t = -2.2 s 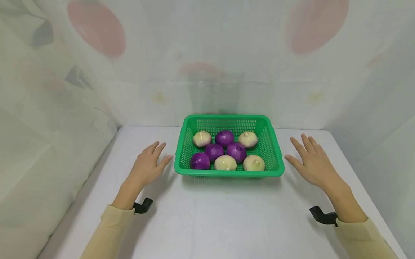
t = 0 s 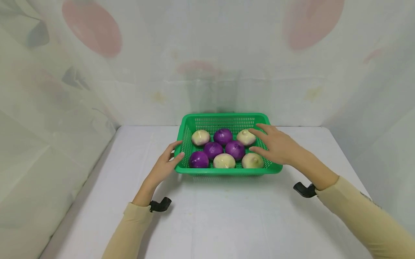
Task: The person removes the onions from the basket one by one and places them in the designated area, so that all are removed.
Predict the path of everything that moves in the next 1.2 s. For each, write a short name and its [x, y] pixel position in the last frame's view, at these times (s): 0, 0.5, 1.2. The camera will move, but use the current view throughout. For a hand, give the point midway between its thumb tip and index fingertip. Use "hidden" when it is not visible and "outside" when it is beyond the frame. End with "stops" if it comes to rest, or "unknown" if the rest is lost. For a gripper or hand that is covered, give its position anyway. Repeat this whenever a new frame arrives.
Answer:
right hand: [247, 140] [240, 141] [233, 144]

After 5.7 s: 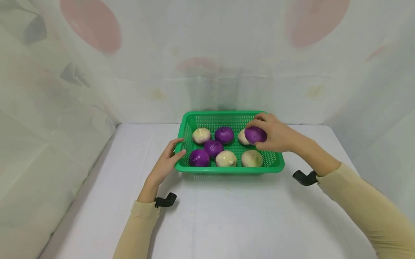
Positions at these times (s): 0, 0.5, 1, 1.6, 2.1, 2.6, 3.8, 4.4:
purple onion: [255, 135] [265, 127] [276, 120] [285, 121] [286, 125] [283, 133] stops
right hand: [249, 137] [259, 129] [269, 122] [278, 121] [278, 125] [276, 133] [277, 133] [280, 125]

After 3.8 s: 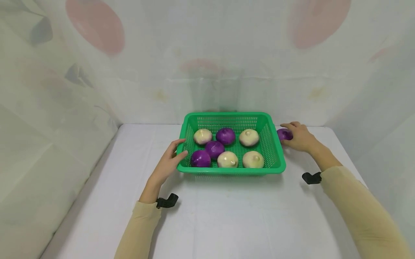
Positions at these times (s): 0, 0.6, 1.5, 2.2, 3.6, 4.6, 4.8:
right hand: [278, 134] [281, 126] [271, 129] [256, 133] [243, 137] [240, 142] [240, 143]

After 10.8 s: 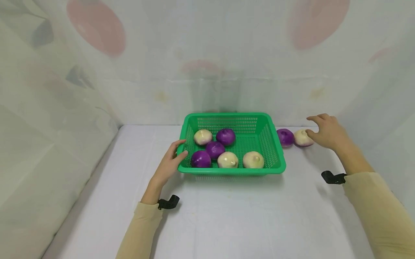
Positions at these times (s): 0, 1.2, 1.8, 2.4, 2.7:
right hand: [304, 125] [282, 123] [265, 128] [248, 128] [238, 125]

